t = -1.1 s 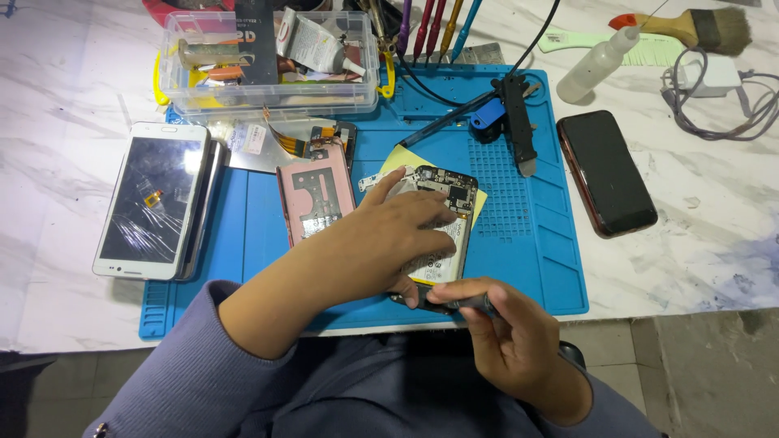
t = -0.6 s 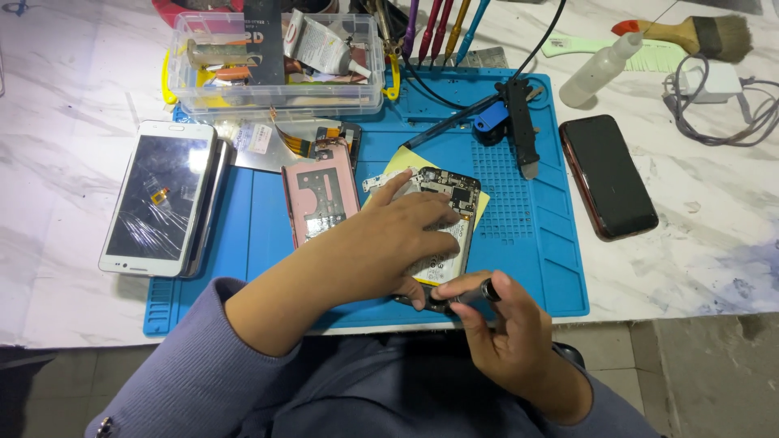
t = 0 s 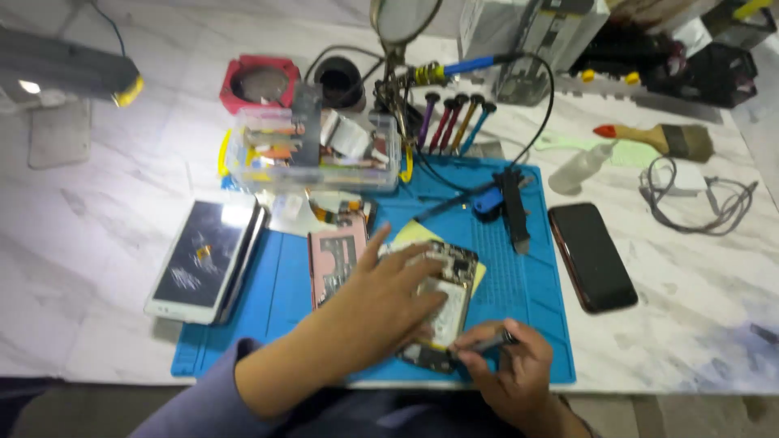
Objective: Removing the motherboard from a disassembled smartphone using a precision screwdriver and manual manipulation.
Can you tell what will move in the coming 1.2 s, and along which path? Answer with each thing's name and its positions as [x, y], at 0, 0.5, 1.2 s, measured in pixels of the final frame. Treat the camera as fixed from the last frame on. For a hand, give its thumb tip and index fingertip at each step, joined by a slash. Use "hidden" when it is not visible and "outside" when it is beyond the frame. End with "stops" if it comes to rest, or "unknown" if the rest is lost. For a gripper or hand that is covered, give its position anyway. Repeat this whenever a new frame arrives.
silver precision screwdriver: [483, 344] [478, 330] [479, 318]
left hand: [424, 334]/[437, 305] [416, 326]/[421, 307] [402, 325]/[405, 313]
right hand: [464, 355]/[509, 313] [454, 334]/[503, 305] [453, 331]/[506, 293]

